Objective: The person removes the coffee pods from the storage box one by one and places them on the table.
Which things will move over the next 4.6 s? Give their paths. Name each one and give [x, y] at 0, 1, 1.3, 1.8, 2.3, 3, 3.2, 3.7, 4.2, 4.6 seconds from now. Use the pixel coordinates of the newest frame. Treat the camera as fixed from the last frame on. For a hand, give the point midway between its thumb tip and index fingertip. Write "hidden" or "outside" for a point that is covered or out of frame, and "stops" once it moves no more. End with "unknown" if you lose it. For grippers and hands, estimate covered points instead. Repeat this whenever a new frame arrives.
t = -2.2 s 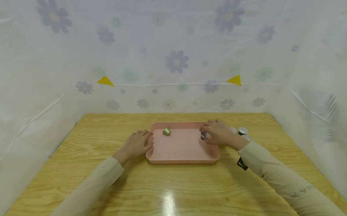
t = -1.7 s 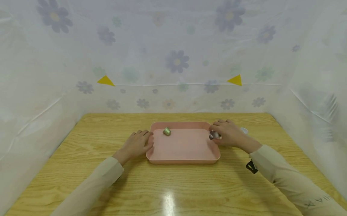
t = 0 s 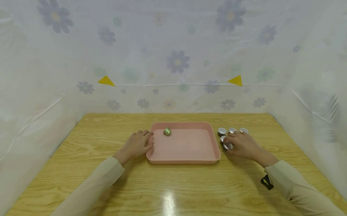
right hand: [228, 147] [228, 151] [228, 151] [228, 149] [225, 143] [215, 137] [212, 136] [205, 135] [197, 133] unknown

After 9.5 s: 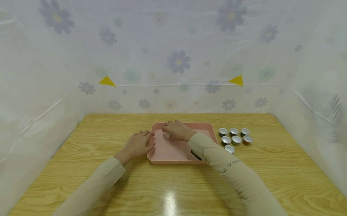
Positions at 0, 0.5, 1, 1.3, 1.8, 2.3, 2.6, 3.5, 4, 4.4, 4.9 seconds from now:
green coffee pod with silver lid: [167, 134] [168, 134] [170, 132] [173, 131] [179, 133] [186, 134] [191, 134] [206, 135] [214, 135] [222, 135] [231, 139]
right hand: [167, 135] [169, 136] [170, 135] [173, 133] [179, 135] [186, 136] [191, 137] [205, 137] [213, 136] [221, 136] [230, 140]

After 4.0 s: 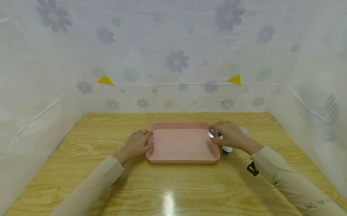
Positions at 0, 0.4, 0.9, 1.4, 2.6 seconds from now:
green coffee pod with silver lid: [213, 134] [220, 134] [229, 138] [235, 141] hidden
right hand: [212, 135] [219, 135] [228, 139] [235, 143] unknown

